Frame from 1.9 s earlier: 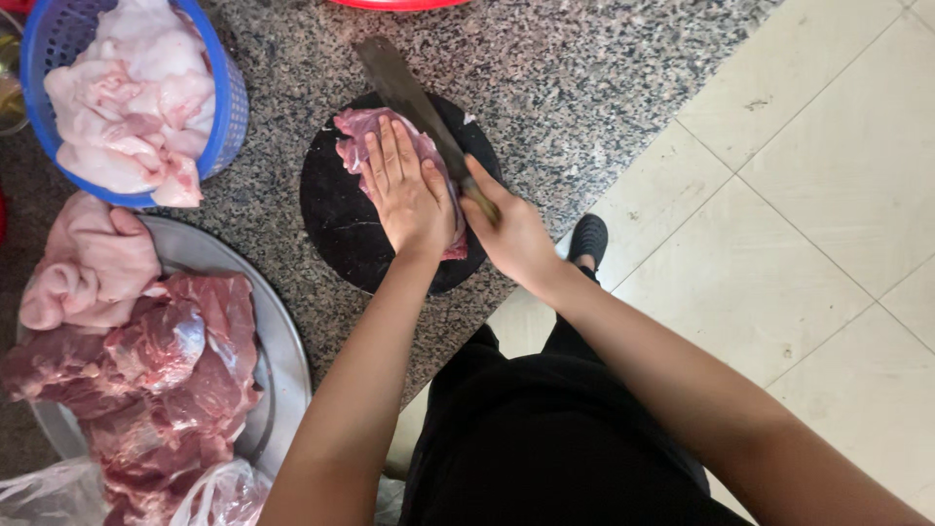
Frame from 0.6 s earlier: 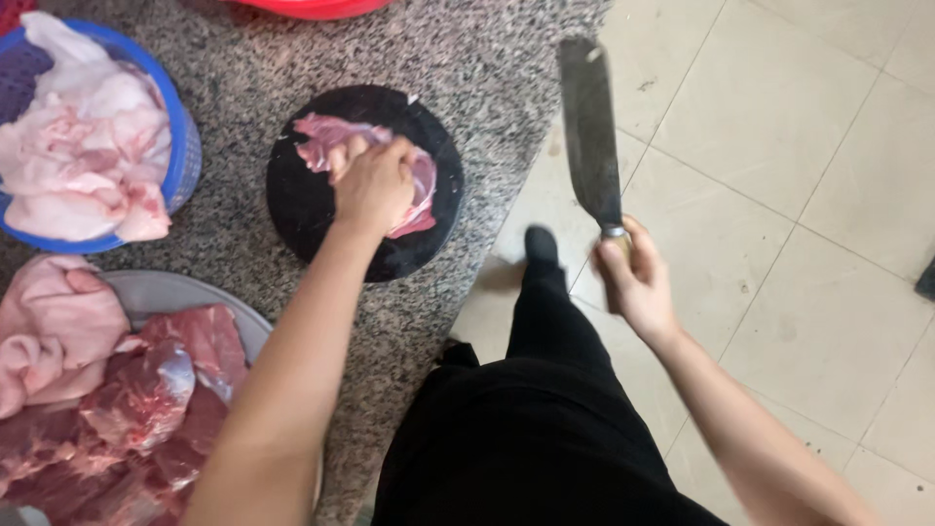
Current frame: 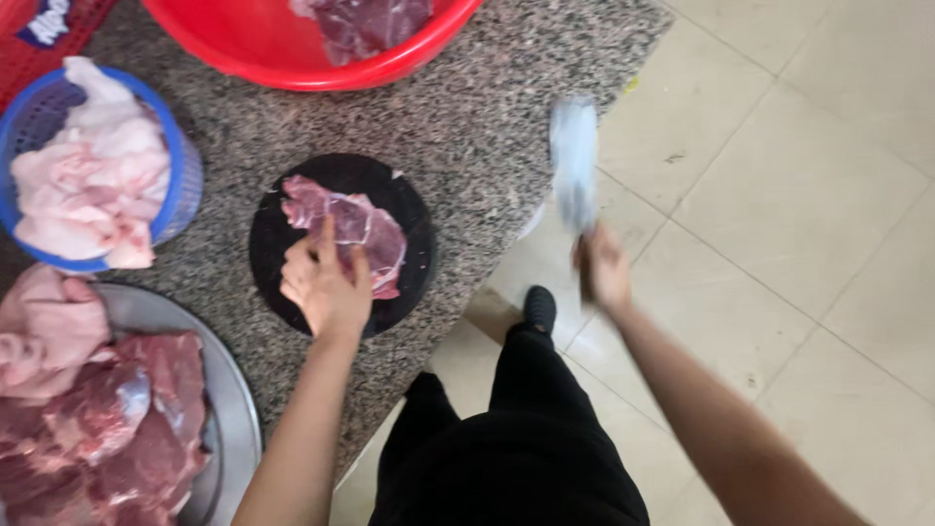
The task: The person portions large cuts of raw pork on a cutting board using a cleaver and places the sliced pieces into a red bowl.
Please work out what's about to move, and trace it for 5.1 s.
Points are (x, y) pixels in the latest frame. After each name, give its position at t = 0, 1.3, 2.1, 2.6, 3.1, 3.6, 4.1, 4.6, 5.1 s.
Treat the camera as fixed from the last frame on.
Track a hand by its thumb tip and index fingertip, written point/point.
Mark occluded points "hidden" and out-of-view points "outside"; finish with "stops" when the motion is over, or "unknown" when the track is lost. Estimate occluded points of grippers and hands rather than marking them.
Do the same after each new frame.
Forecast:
cleaver with wooden handle: (577, 183) (394, 247) (391, 248) (328, 192) (390, 261) (435, 314) (511, 346) (421, 268) (388, 280)
flat pork slice with white streaks: (351, 234) (348, 245) (343, 246) (340, 244) (353, 246) (356, 247) (356, 252) (350, 256) (357, 248)
left hand: (359, 254)/(329, 218) (355, 221)/(326, 191) (362, 225)/(325, 192) (359, 224)/(321, 190) (349, 221)/(319, 189) (348, 220)/(313, 190) (357, 255)/(333, 252) (327, 257)/(291, 236) (350, 238)/(304, 239)
right hand: (594, 231)/(580, 245) (442, 339)/(456, 288) (437, 321)/(440, 283) (377, 252)/(378, 214) (431, 325)/(430, 289) (467, 379)/(471, 343) (568, 415)/(563, 371) (462, 351)/(472, 307) (432, 363)/(437, 319)

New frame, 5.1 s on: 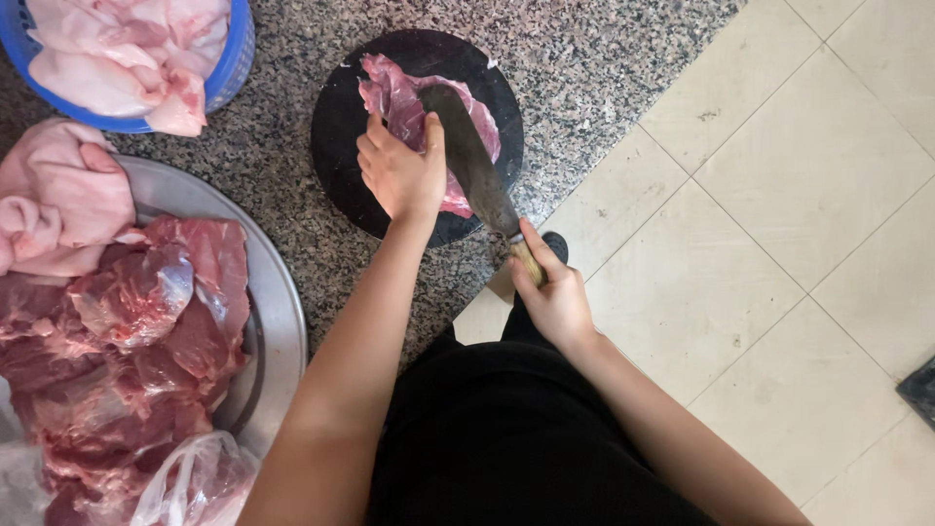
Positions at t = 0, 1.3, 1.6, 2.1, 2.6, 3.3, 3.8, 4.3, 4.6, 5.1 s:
cleaver with wooden handle: (478, 172) (475, 189) (492, 208) (567, 224) (477, 137) (444, 103) (423, 46) (480, 138) (475, 144) (433, 104)
flat pork slice with white streaks: (435, 134) (441, 151) (447, 149) (443, 153) (460, 141) (463, 135) (448, 136) (463, 131) (460, 128) (453, 127)
left hand: (432, 121)/(374, 114) (395, 118)/(391, 129) (389, 121)/(387, 131) (386, 163)/(387, 158) (414, 90)/(396, 83) (418, 100)/(398, 86) (402, 110)/(384, 89) (430, 115)/(403, 118) (429, 114)/(407, 124) (422, 125)/(400, 125)
right hand: (514, 266)/(524, 222) (507, 274)/(517, 231) (533, 291)/(541, 249) (615, 308)/(626, 261) (525, 228)/(534, 183) (495, 184)/(499, 138) (476, 128)/(480, 79) (536, 218)/(539, 173) (527, 223)/(530, 177) (484, 178)/(487, 132)

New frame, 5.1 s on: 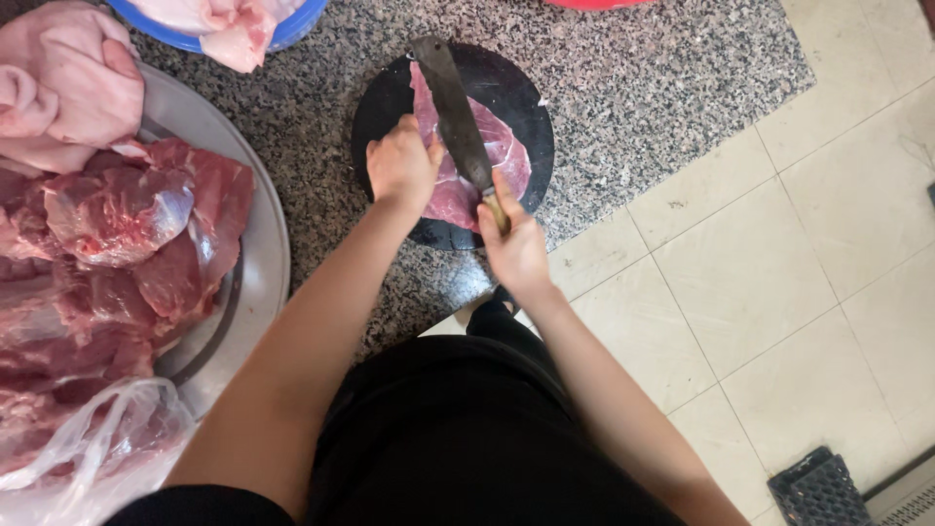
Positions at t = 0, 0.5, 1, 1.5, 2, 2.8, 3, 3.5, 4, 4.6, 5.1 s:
cleaver with wooden handle: (460, 129) (471, 149) (478, 199) (535, 251) (520, 167) (478, 161) (487, 159) (469, 156) (453, 120) (473, 124) (480, 180)
left hand: (437, 140)/(417, 132) (446, 175)/(436, 169) (437, 203)/(428, 186) (435, 202)/(423, 184) (443, 158)/(406, 136) (445, 146)/(427, 124) (436, 114)/(416, 106) (437, 112)/(418, 108) (431, 116)/(415, 113) (436, 141)/(427, 135) (439, 164)/(434, 149)
right hand: (481, 211)/(498, 172) (495, 235)/(510, 197) (506, 286)/(520, 244) (566, 334)/(577, 293) (534, 264)/(554, 225) (490, 250)/(511, 210) (498, 252)/(519, 214) (487, 244)/(505, 204) (471, 205)/(489, 164) (488, 216)/(510, 175) (499, 268)/(516, 228)

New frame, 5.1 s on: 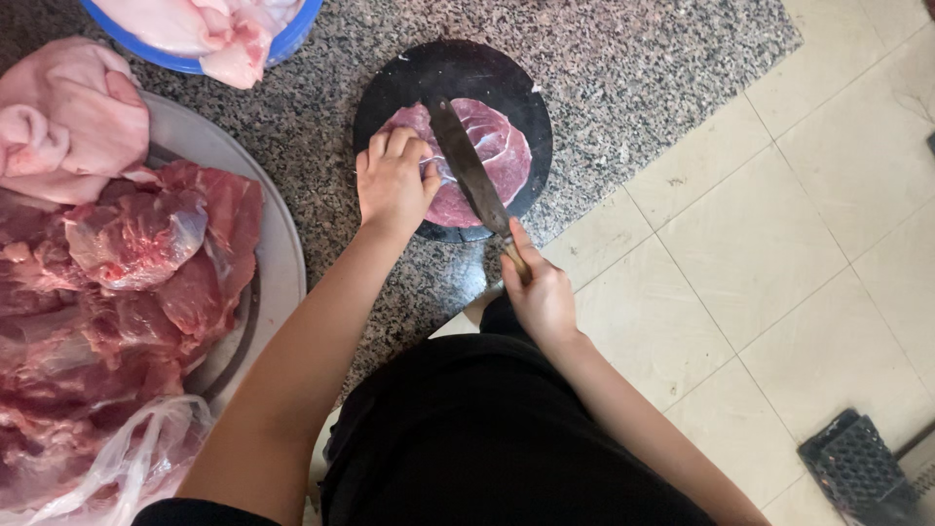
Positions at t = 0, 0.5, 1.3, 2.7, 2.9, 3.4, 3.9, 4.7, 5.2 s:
cleaver with wooden handle: (475, 178) (513, 213) (511, 173) (467, 173) (486, 195) (583, 190) (666, 176) (674, 147) (419, 117)
flat pork slice with white streaks: (456, 161) (448, 155) (445, 159) (450, 156) (450, 153) (456, 148) (435, 164) outside outside
left hand: (433, 169)/(426, 155) (462, 212)/(461, 199) (473, 230)/(473, 208) (452, 219)/(449, 208) (452, 221)/(448, 214) (472, 160)/(466, 145) (505, 179)/(499, 155) (476, 24)/(476, 19) (233, 248)/(217, 230)
right hand: (504, 261)/(515, 220) (543, 297)/(555, 256) (533, 260)/(549, 222) (509, 254)/(515, 214) (530, 276)/(534, 237) (598, 278)/(624, 243) (635, 252)/(629, 248) (638, 221)/(629, 226) (454, 200)/(456, 206)

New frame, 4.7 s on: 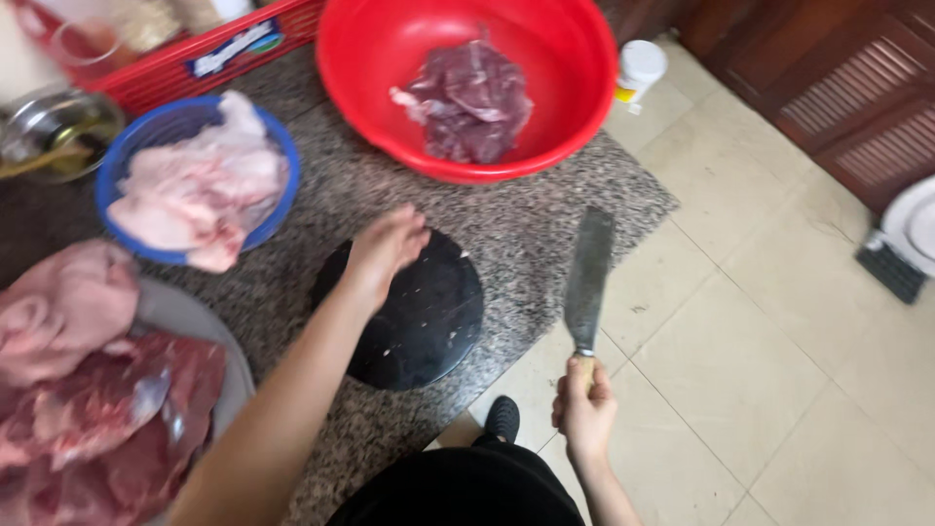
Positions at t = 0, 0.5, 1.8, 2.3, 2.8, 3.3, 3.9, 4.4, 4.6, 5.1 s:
cleaver with wooden handle: (587, 292) (367, 299) (461, 301) (518, 310) (468, 294) (463, 325) (416, 237) (448, 312) (456, 343) (484, 398)
pork chunk with silvery membrane: (102, 409) (102, 409) (296, 348) (402, 282) (413, 282) (413, 280) (407, 274) (421, 300) (421, 302) (429, 301)
left hand: (409, 222)/(412, 215) (209, 435)/(195, 420) (291, 326)/(310, 315) (423, 329)/(413, 324) (420, 270)/(399, 236) (427, 279)/(397, 244) (422, 280)/(401, 246) (420, 276)/(396, 242) stops
right hand: (573, 360)/(567, 365) (404, 364)/(408, 368) (479, 374)/(483, 377) (521, 387)/(522, 385) (491, 377)/(502, 339) (496, 399)/(501, 366) (445, 301)/(451, 269) (464, 390)/(474, 356) (470, 416)/(478, 378) (524, 479)/(523, 440)

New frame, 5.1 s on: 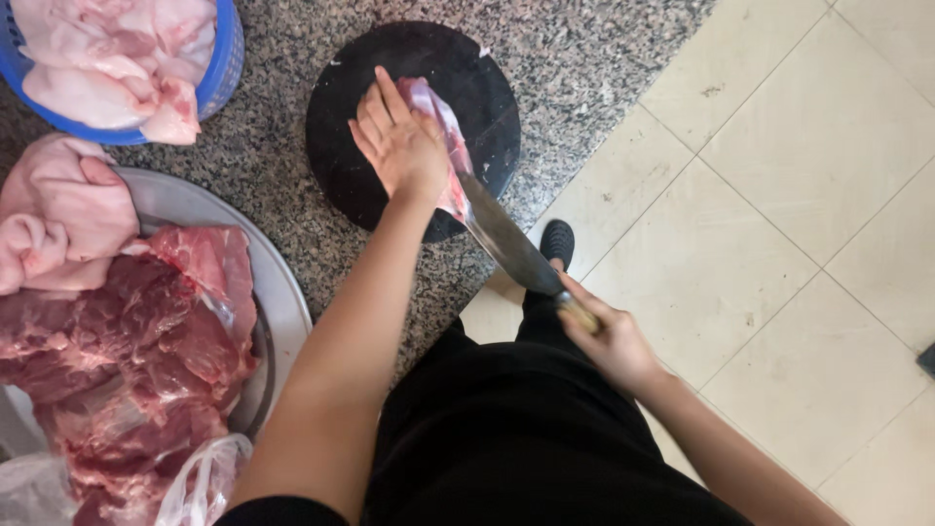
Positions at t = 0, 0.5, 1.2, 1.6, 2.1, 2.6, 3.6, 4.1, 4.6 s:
cleaver with wooden handle: (516, 248) (635, 172) (580, 189) (524, 151) (453, 123) (482, 193) (543, 169) (472, 170) (442, 117)
pork chunk with silvery membrane: (435, 146) (435, 163) (440, 136) (429, 134) (414, 129) (432, 145) (440, 144) (427, 144) (432, 135)
left hand: (424, 117)/(376, 73) (449, 139)/(416, 116) (375, 86)/(376, 59) (446, 185)/(456, 168) (449, 172)/(437, 170) (457, 148)/(420, 94) (447, 181)/(437, 150) (417, 138)/(389, 95) (428, 146)/(394, 94)
right hand: (567, 325)/(564, 287) (656, 272)/(671, 231) (608, 274)/(619, 235) (562, 245)/(571, 204) (493, 210)/(504, 170) (507, 278)/(517, 237) (570, 265)/(583, 221) (502, 258)/(517, 213) (469, 201)/(483, 162)

